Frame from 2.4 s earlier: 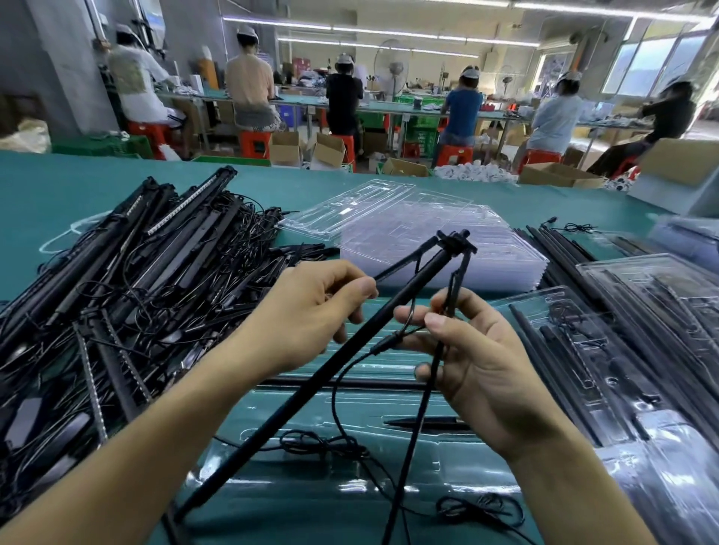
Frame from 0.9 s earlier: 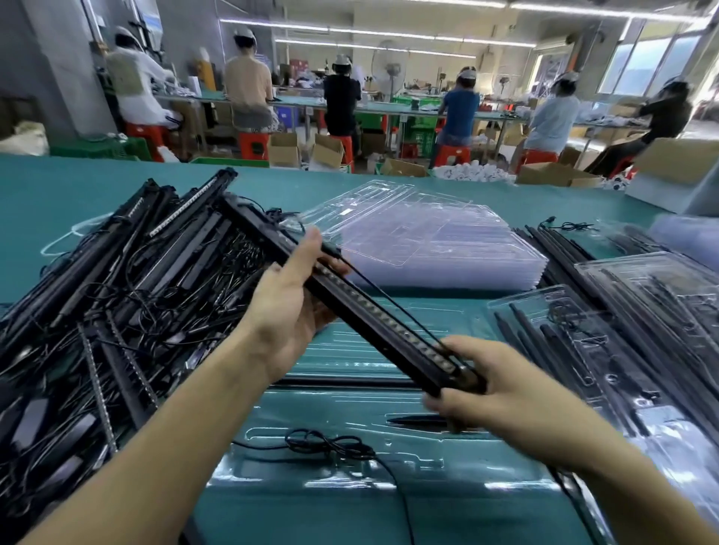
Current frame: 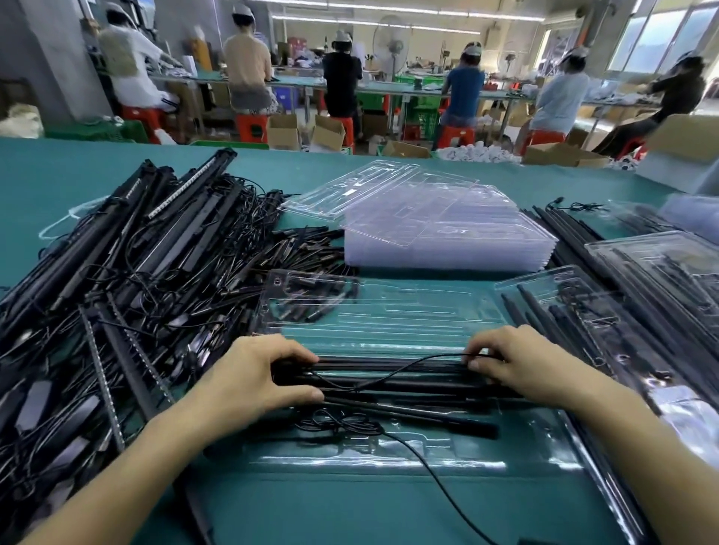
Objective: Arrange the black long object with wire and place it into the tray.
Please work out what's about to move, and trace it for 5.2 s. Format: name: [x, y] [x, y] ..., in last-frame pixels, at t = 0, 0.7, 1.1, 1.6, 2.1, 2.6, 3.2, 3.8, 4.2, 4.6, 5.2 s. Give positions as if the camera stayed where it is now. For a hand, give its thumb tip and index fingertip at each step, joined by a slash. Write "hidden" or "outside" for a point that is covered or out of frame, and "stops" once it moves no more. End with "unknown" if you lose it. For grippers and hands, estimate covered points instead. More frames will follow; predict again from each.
left hand: [322, 400]/[319, 363] [331, 398]/[338, 363] [333, 393]/[337, 362] [333, 395]/[324, 374] [337, 388]/[328, 363] [333, 392]/[327, 363] [312, 396]/[306, 368] [298, 394]/[293, 365] [326, 388]/[320, 365] [330, 391]/[328, 385] [340, 400]/[328, 395]
right hand: [467, 363]/[465, 366] [461, 396]/[455, 361] [469, 386]/[468, 373] [486, 386]/[479, 374] [482, 375]/[468, 367] [491, 377]/[478, 369] [511, 377]/[499, 369] [482, 370]/[465, 360] [472, 370]/[465, 364] [476, 385]/[479, 374] outside/[492, 509]

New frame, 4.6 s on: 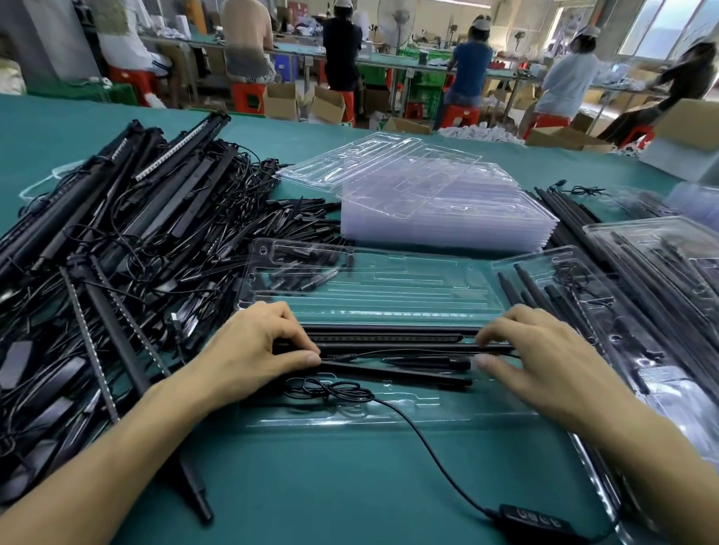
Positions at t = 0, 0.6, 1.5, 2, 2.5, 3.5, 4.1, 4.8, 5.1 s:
left hand: [321, 361]/[319, 356] [331, 369]/[319, 365] [352, 373]/[349, 360] [363, 404]/[358, 400] [373, 407]/[363, 395] [374, 387]/[358, 388] [360, 411]/[343, 399] [383, 389]/[381, 360] [443, 372]/[437, 316]
right hand: [470, 360]/[473, 350] [514, 540]/[480, 479] [385, 422]/[374, 394] [399, 401]/[404, 403] [403, 405]/[401, 396] [401, 397]/[383, 383] [443, 407]/[435, 407] [530, 368]/[518, 337] [512, 370]/[491, 358]

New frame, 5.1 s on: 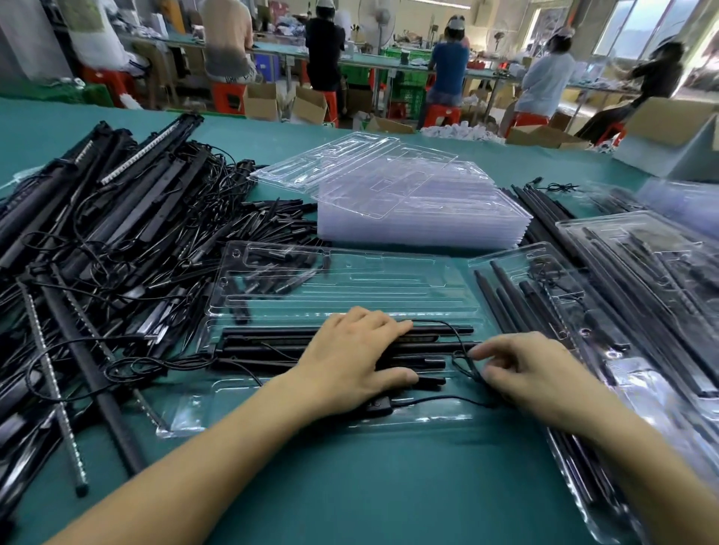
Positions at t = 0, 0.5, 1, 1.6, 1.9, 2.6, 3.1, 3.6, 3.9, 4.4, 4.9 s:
left hand: [417, 370]/[412, 315] [417, 375]/[398, 292] [418, 375]/[412, 322] [366, 351]/[364, 350] [347, 349]/[345, 347] [348, 406]/[342, 394] [358, 413]/[353, 395] [377, 399]/[371, 369] [431, 393]/[416, 311] [444, 401]/[423, 323] [438, 404]/[421, 339]
right hand: [485, 366]/[465, 355] [468, 379]/[450, 350] [510, 389]/[478, 374] [389, 468]/[382, 427] [379, 483]/[376, 458] [365, 400]/[353, 387] [365, 404]/[357, 390] [489, 368]/[492, 333] [487, 365]/[484, 342] [479, 364]/[445, 341] [467, 392]/[466, 382]

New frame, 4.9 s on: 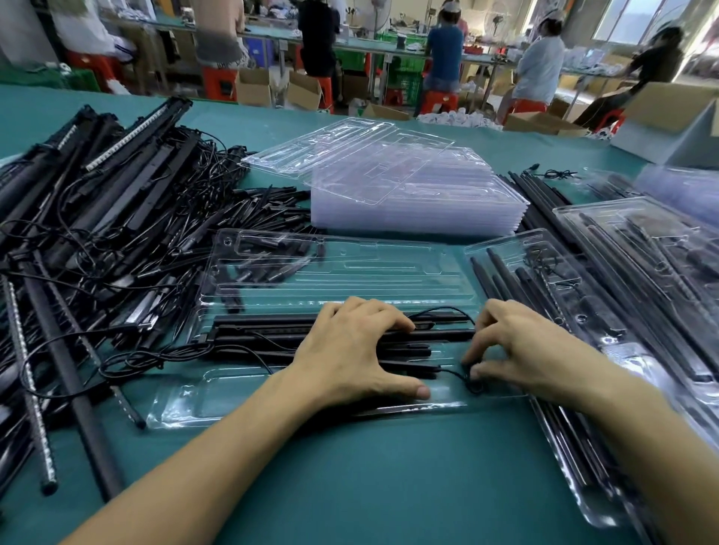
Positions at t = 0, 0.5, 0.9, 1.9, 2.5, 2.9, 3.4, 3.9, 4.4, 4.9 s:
left hand: [433, 391]/[415, 327] [421, 385]/[420, 324] [432, 370]/[428, 324] [416, 372]/[384, 366] [394, 392]/[386, 379] [393, 398]/[384, 383] [391, 385]/[425, 366] [440, 381]/[412, 371] [449, 377]/[451, 338] [450, 373]/[459, 343]
right hand: [461, 379]/[460, 369] [422, 378]/[453, 371] [435, 389]/[440, 376] [448, 388]/[442, 379] [447, 387]/[444, 380] [400, 370]/[379, 342] [423, 384]/[422, 392] [434, 369]/[449, 371] [450, 371]/[452, 341] [450, 382]/[444, 369]

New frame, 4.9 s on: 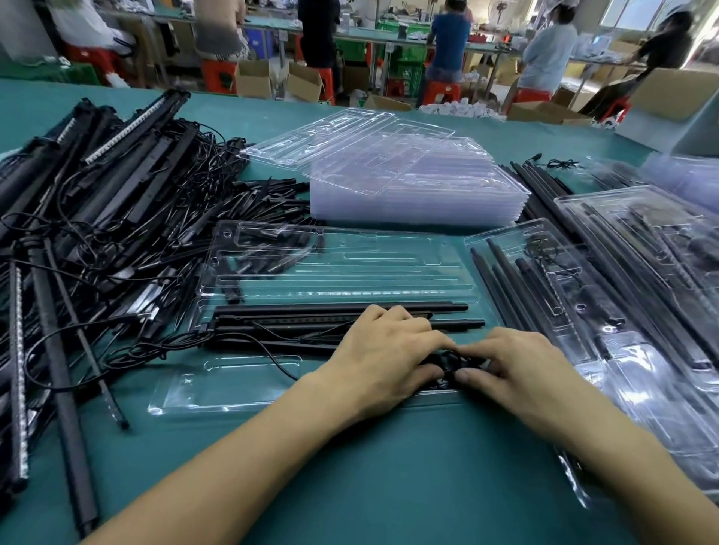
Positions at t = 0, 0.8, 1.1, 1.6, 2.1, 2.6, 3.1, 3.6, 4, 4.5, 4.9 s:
left hand: [448, 361]/[457, 333] [274, 299]/[244, 327] [258, 311]/[204, 343] [208, 306]/[195, 321] [180, 297]/[191, 295] [168, 316]/[184, 294] [170, 283]/[180, 288] [178, 288]/[167, 301] [237, 287]/[231, 299] [300, 319]/[300, 330] [218, 276]/[224, 288]
right hand: [448, 371]/[443, 358] [449, 366]/[435, 350] [448, 367]/[440, 349] [450, 368]/[448, 354] [451, 368]/[446, 348] [452, 369]/[435, 344] [454, 372]/[440, 341] [454, 379]/[445, 364] [461, 388]/[452, 375] [460, 396]/[454, 372] [458, 393]/[453, 372]

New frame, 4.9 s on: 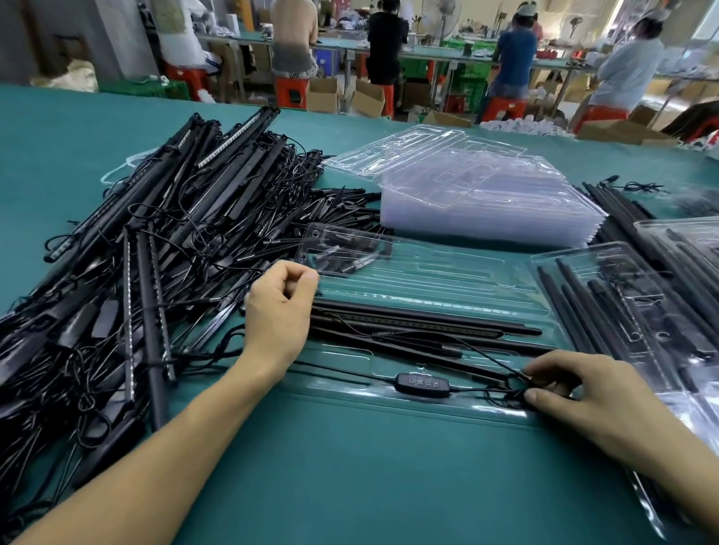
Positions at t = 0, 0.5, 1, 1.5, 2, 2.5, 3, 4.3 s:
clear plastic clamshell tray: [412, 321] [412, 321] [412, 321] [412, 321] [417, 317] [417, 318] [417, 317] [416, 351]
left hand: [310, 269]/[314, 280] [305, 274]/[306, 274] [307, 266]/[301, 258] [307, 275]/[298, 270] [298, 245]/[297, 242] [290, 262]/[294, 262] [314, 259]/[301, 246] [318, 327]/[347, 309]
right hand: [525, 404]/[522, 382] [525, 400]/[529, 389] [527, 400]/[525, 381] [484, 377]/[475, 354] [425, 381]/[418, 377] [433, 373]/[416, 368] [310, 400]/[328, 361] [508, 386]/[499, 376]

